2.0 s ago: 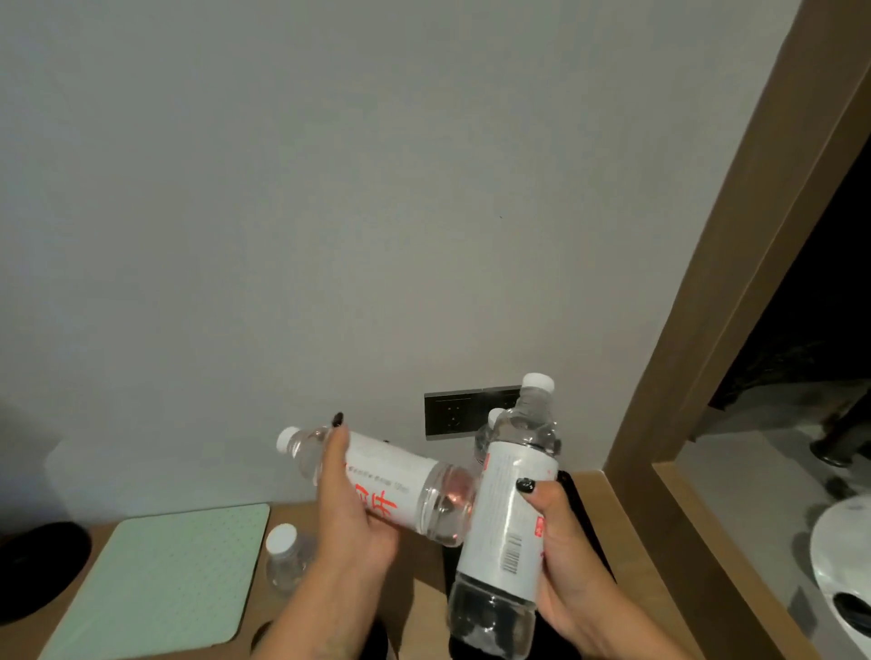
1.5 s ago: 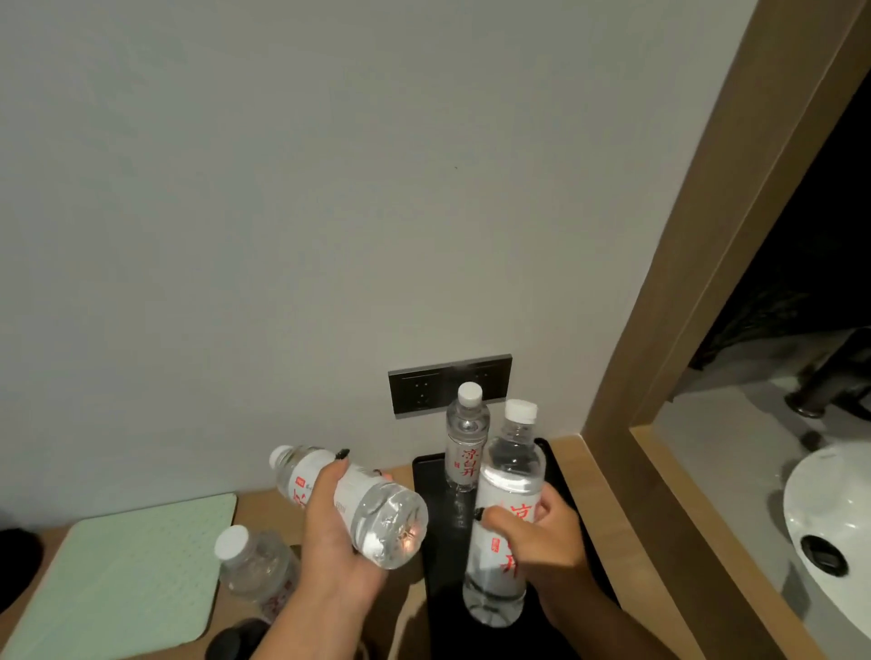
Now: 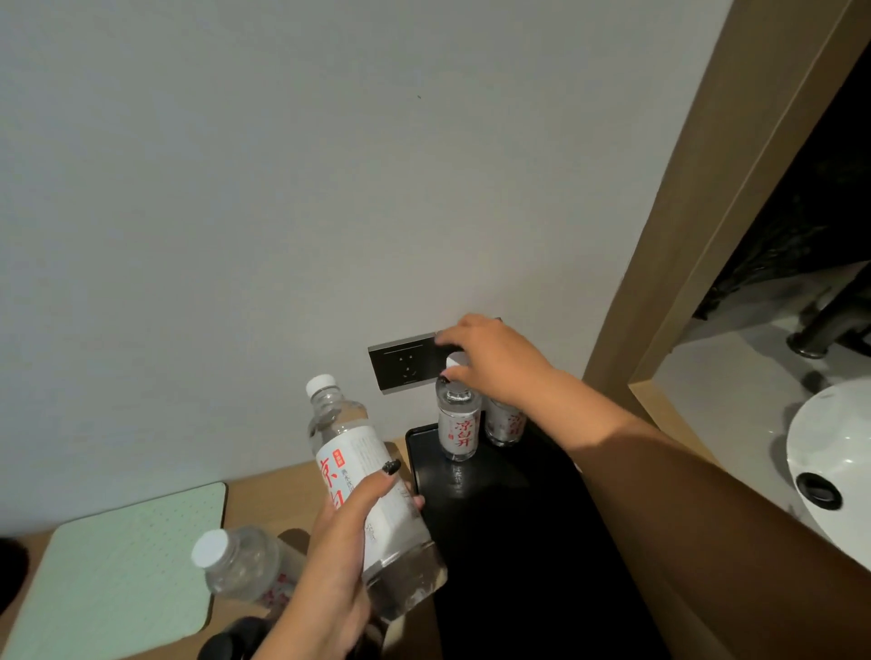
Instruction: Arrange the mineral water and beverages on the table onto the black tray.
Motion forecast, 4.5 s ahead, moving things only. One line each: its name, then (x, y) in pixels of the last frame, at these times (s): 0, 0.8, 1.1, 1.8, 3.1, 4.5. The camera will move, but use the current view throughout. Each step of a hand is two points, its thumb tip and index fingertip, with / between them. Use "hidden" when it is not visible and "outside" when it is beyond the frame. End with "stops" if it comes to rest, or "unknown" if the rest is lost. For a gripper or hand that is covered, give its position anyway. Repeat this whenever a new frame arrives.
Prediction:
clear water bottle with white cap: (505, 415) (509, 405) (510, 402) stops
clear water bottle with white cap: (370, 501) (371, 532) (388, 532) (386, 505) (464, 481) (457, 465)
left hand: (407, 488)/(397, 466) (413, 518)/(394, 490) (432, 525)/(404, 489) (439, 516)/(391, 473) (251, 539)/(239, 515) (262, 547)/(252, 522)
right hand: (442, 370)/(434, 340) (477, 337)/(472, 311) (518, 379)/(514, 363) (376, 414)/(394, 347) (454, 495)/(457, 429) (455, 482)/(485, 418)

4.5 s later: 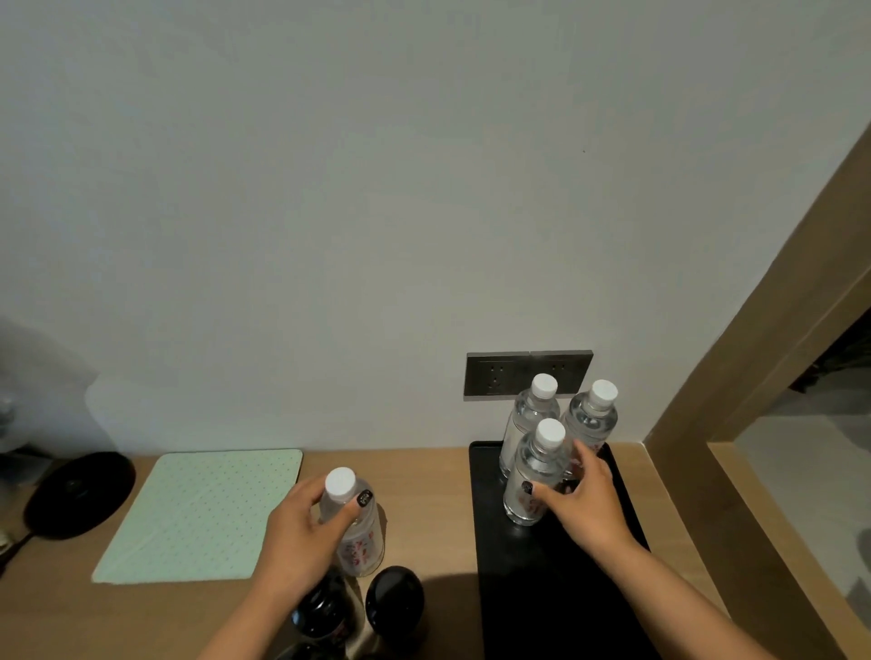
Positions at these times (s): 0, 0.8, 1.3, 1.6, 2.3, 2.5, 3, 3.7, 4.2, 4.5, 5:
clear water bottle with white cap: (535, 475) (568, 476) (553, 475) (549, 472) (542, 476) (539, 478) (536, 469) stops
clear water bottle with white cap: (351, 525) (518, 494) (624, 499) (618, 484) (600, 476) stops
black beverage bottle: (323, 608) (323, 608) (323, 608) (323, 608) (323, 608) (323, 608) (323, 608) (315, 630) (295, 614) (307, 574) (493, 548)
left hand: (358, 502)/(357, 477) (542, 481)/(537, 441) (562, 465)/(565, 409) (554, 452)/(561, 406) (551, 454)/(557, 408) (548, 463)/(555, 411) (539, 503)/(510, 409) (318, 583)/(320, 532) (307, 559)/(303, 551) (337, 505)/(335, 467) (434, 583)/(448, 500)
right hand: (527, 492)/(562, 440) (500, 539)/(513, 450) (607, 539)/(623, 488) (600, 513)/(617, 470) (593, 508)/(605, 455) (588, 516)/(604, 461) (610, 568)/(643, 500) (406, 609)/(413, 536) (387, 620)/(401, 542) (337, 589)/(375, 493) (466, 556)/(496, 496)

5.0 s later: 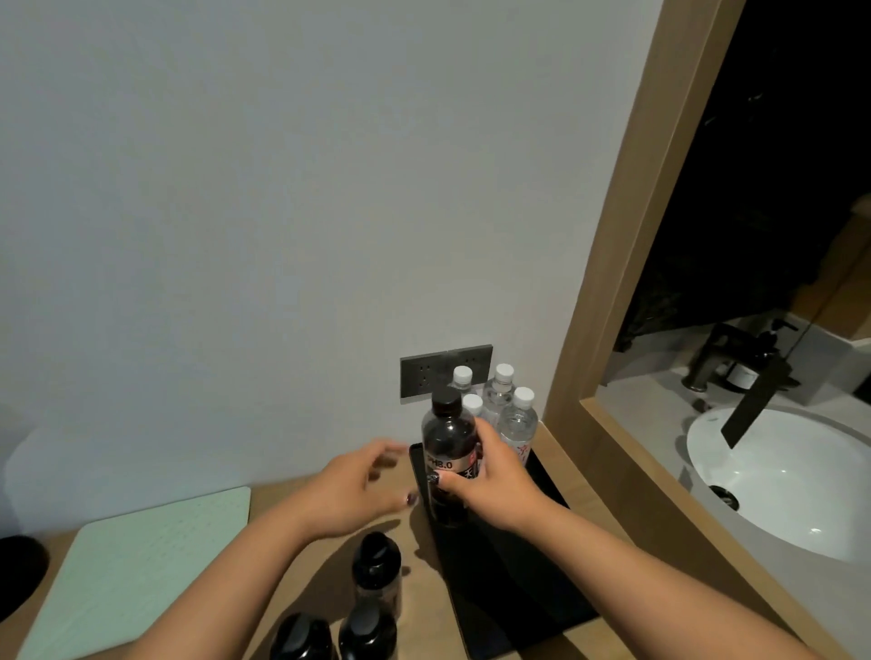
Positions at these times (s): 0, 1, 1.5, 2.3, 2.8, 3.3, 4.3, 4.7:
black beverage bottle: (449, 459) (499, 490) (538, 483) (533, 476) (530, 479) (530, 471) stops
black beverage bottle: (377, 574) (415, 535) (482, 504) (483, 490) (484, 486) stops
black beverage bottle: (301, 640) (301, 640) (301, 640) (301, 640) (301, 640) (301, 640) outside outside
black beverage bottle: (367, 633) (367, 633) (367, 633) (367, 633) (367, 633) (367, 633) (367, 633) (364, 651)
left hand: (412, 497)/(411, 444) (432, 513)/(426, 485) (499, 478)/(487, 461) (509, 477)/(478, 450) (510, 475)/(482, 454) (484, 484)/(478, 466) (327, 632)/(298, 596) (237, 594)/(244, 622)
right hand: (431, 474)/(445, 427) (489, 511)/(496, 469) (534, 504)/(540, 467) (522, 504)/(532, 479) (531, 512)/(530, 485) (512, 547)/(515, 511) (371, 551)/(376, 500) (317, 659)/(341, 569)

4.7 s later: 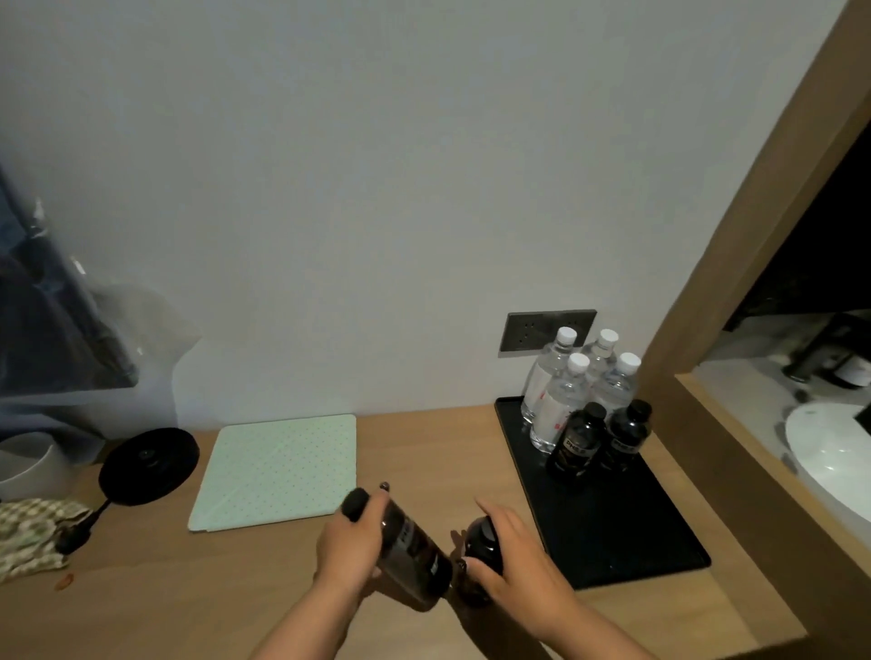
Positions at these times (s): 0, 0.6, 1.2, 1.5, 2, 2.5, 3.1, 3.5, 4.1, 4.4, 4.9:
black beverage bottle: (403, 550) (371, 511) (451, 555) (481, 566) (522, 543) (516, 562) (564, 496) (660, 487) (668, 478) (646, 485) (636, 475)
black beverage bottle: (480, 558) (481, 561) (582, 537) (633, 534) (614, 480) (596, 476) (615, 474) (617, 465) (620, 453) (618, 466) (622, 467)
left hand: (388, 491)/(390, 515) (314, 467)/(353, 487) (406, 482)/(436, 509) (450, 478)/(477, 510) (487, 474)/(506, 499) (475, 496)/(491, 519) (578, 465)/(552, 453) (721, 488)/(675, 455) (638, 464)/(618, 418) (632, 463)/(618, 439) (633, 463)/(618, 439)
right hand: (458, 552)/(471, 486) (476, 547)/(502, 513) (640, 492)/(569, 486) (673, 490)/(632, 482) (613, 461)/(628, 449) (587, 484)/(600, 451) (624, 518)/(644, 455) (627, 538)/(648, 488) (648, 506)/(661, 481) (628, 502)/(634, 474) (625, 506)/(639, 471)

